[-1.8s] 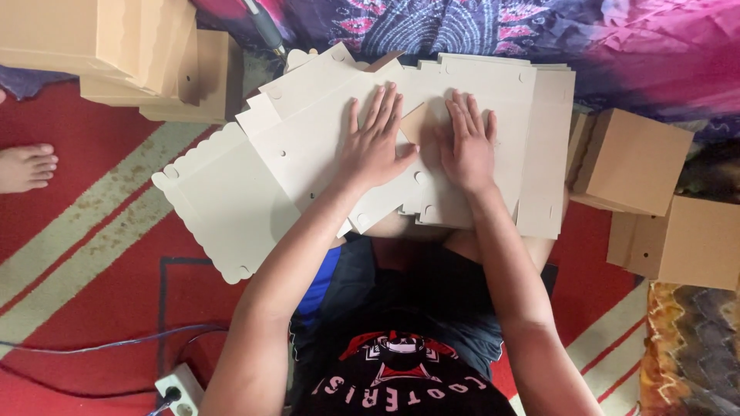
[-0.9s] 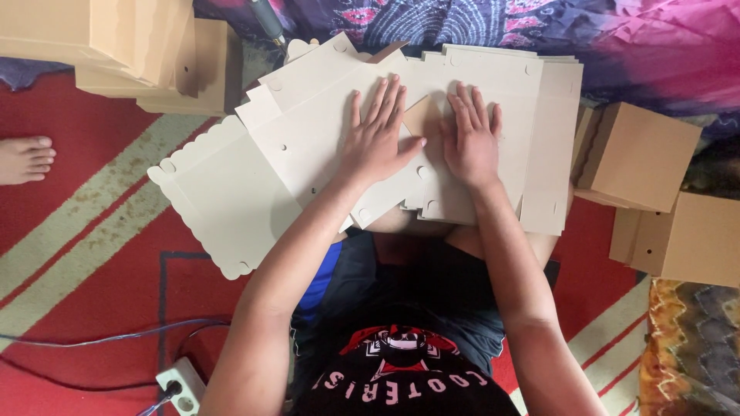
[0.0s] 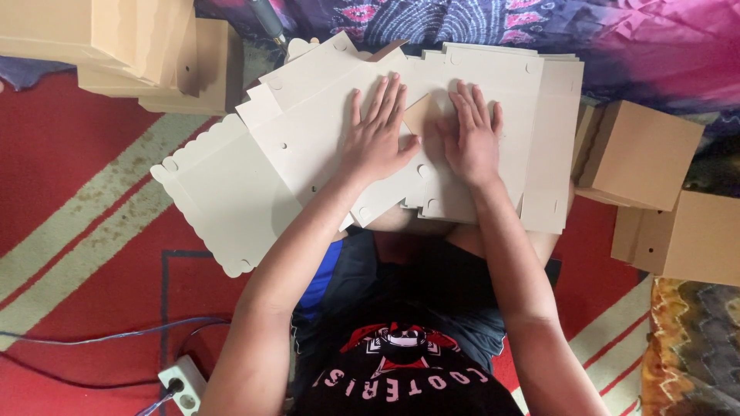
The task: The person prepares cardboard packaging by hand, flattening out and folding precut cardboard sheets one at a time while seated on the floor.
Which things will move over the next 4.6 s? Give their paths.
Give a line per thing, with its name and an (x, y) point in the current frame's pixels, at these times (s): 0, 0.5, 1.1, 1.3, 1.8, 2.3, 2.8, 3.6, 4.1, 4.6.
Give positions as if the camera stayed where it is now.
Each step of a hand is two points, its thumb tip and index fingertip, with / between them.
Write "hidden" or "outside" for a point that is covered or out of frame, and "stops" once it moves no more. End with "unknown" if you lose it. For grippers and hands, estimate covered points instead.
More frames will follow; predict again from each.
precut cardboard box sheet with scalloped edge: (312, 148) (312, 148) (312, 149) (312, 148) (370, 153) (450, 130) (411, 136) (345, 104) (348, 106) (345, 114)
left hand: (417, 137)/(405, 85) (417, 140)/(404, 85) (381, 212)/(394, 168) (370, 212)/(382, 186) (401, 216)/(440, 198) (431, 184)/(431, 175) (400, 162)/(394, 152) (355, 141)/(349, 131) (395, 154)/(407, 133) (417, 164)/(419, 115)
right hand: (442, 123)/(451, 93) (430, 133)/(450, 95) (431, 132)/(435, 109) (430, 135)/(436, 131) (513, 133)/(518, 133) (585, 136)/(596, 140) (543, 130)/(553, 128) (434, 153)/(444, 128) (425, 155)/(431, 122) (415, 166)/(420, 117)

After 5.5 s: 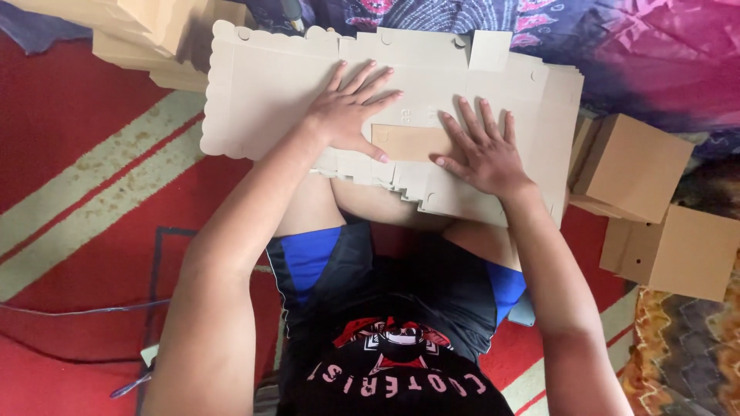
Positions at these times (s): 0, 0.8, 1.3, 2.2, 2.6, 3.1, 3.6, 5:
precut cardboard box sheet with scalloped edge: (361, 98) (358, 100) (358, 100) (355, 104) (355, 104) (355, 105) (355, 106) (356, 112)
left hand: (387, 162)/(400, 92) (395, 163)/(402, 87) (397, 166)/(404, 89) (394, 169)/(406, 90) (397, 170)/(408, 91) (399, 170)/(408, 92) (400, 168)/(406, 93) (403, 144)/(403, 94)
right hand: (440, 163)/(444, 113) (389, 151)/(395, 100) (423, 156)/(422, 106) (433, 162)/(426, 111) (416, 168)/(416, 111) (412, 164)/(413, 109) (411, 166)/(413, 110) (421, 159)/(414, 112)

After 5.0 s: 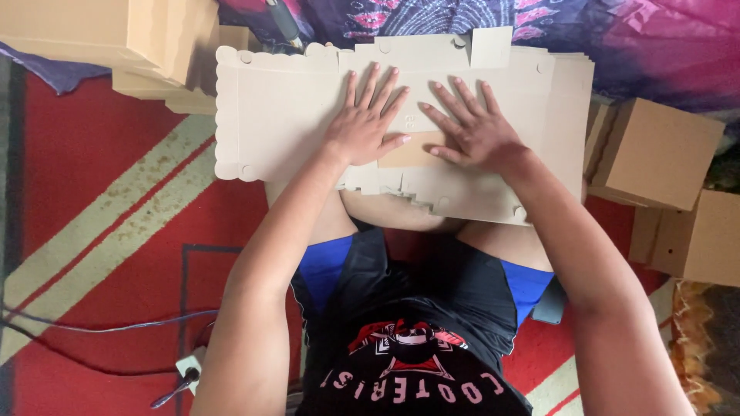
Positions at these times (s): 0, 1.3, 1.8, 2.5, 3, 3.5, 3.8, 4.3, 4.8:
left hand: (411, 138)/(409, 87) (411, 144)/(408, 87) (410, 167)/(408, 85) (408, 165)/(407, 83) (408, 165)/(405, 86) (411, 143)/(406, 83) (395, 87)/(377, 42) (391, 70)/(375, 7) (399, 100)/(402, 69)
right hand: (431, 152)/(421, 104) (432, 149)/(428, 105) (434, 147)/(429, 103) (430, 166)/(425, 107) (411, 159)/(412, 99) (410, 145)/(411, 94) stops

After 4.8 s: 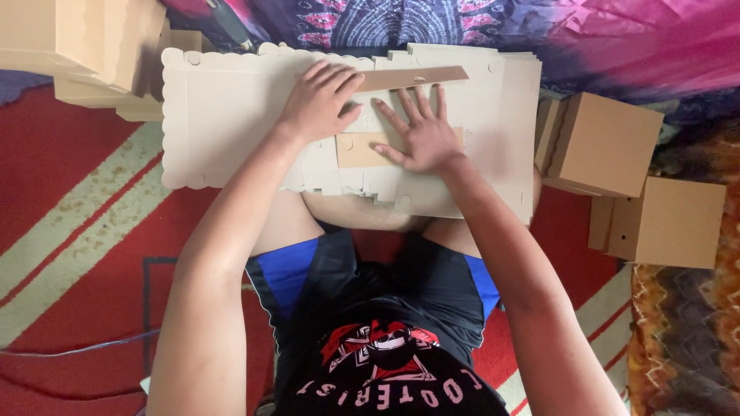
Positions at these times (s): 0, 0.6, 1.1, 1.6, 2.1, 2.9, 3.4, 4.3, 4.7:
left hand: (363, 106)/(365, 76) (371, 139)/(366, 81) (378, 141)/(373, 86) (380, 149)/(380, 86) (382, 149)/(380, 86) (379, 146)/(379, 84) (379, 146)/(380, 85) (382, 144)/(360, 73) (379, 139)/(351, 73)
right hand: (374, 147)/(373, 99) (381, 143)/(373, 115) (373, 143)/(373, 95) (436, 72)/(477, 43) (454, 63)/(451, 41) (378, 131)/(386, 77) unknown

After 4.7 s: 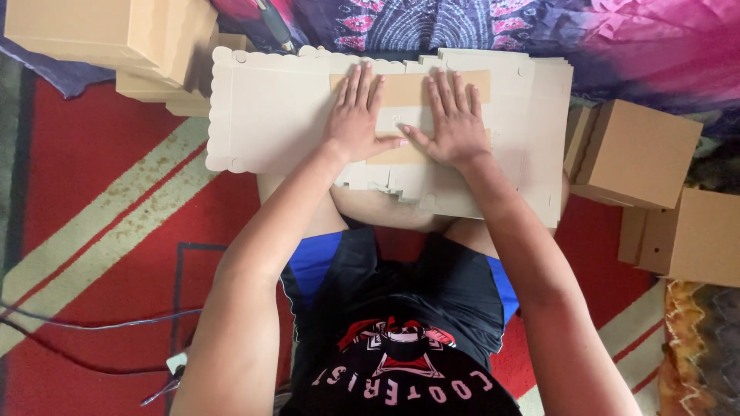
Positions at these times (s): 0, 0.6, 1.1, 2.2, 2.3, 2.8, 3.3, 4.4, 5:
precut cardboard box sheet with scalloped edge: (351, 114) (350, 112) (349, 112) (350, 112) (350, 112) (350, 112) (350, 111) (372, 122) (377, 115)
stack of flat precut cardboard sheets: (516, 136) (516, 136) (516, 136) (516, 136) (516, 136) (516, 136) (516, 136) (516, 136) (453, 184)
left hand: (405, 140)/(382, 75) (405, 138)/(392, 77) (407, 141)/(397, 82) (407, 140)/(397, 81) (408, 141)/(396, 81) (407, 140)/(397, 81) (407, 140)/(397, 80) (317, 76)/(286, 42) (265, 105)/(262, 96)
right hand: (404, 127)/(429, 75) (403, 127)/(412, 81) (404, 129)/(409, 83) (405, 129)/(416, 81) (405, 128)/(422, 76) (403, 130)/(405, 85) (405, 126)/(417, 77) (445, 129)/(453, 93) (521, 138)/(577, 102)

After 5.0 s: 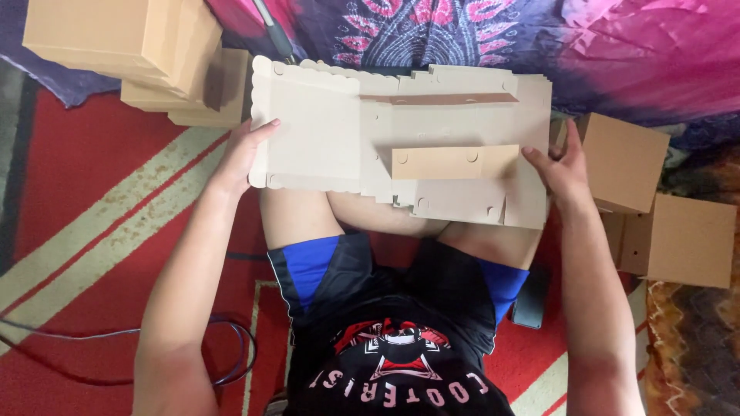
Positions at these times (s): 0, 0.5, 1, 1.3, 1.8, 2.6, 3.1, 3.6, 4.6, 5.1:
precut cardboard box sheet with scalloped edge: (387, 129) (396, 133) (407, 140) (419, 151) (431, 192) (427, 206) (435, 183) (432, 145) (420, 131) (428, 133)
stack of flat precut cardboard sheets: (457, 194) (458, 201) (464, 213) (482, 237) (495, 285) (498, 292) (488, 265) (483, 214) (472, 196) (516, 187)
left hand: (285, 118)/(280, 111) (313, 122)/(305, 117) (333, 133)/(311, 131) (300, 153)/(296, 146) (291, 203)/(292, 181) (291, 220)/(283, 219) (312, 180)/(313, 175) (327, 133)/(324, 129) (327, 120)/(311, 122) (302, 137)/(296, 118)
right hand: (520, 152)/(570, 119) (522, 153)/(534, 133) (528, 153)/(547, 128) (569, 172)/(583, 143) (597, 218)/(613, 185) (604, 245)/(625, 221) (590, 223)/(611, 199) (557, 175)/(570, 155) (555, 144)/(571, 131) (432, 201)/(430, 188)

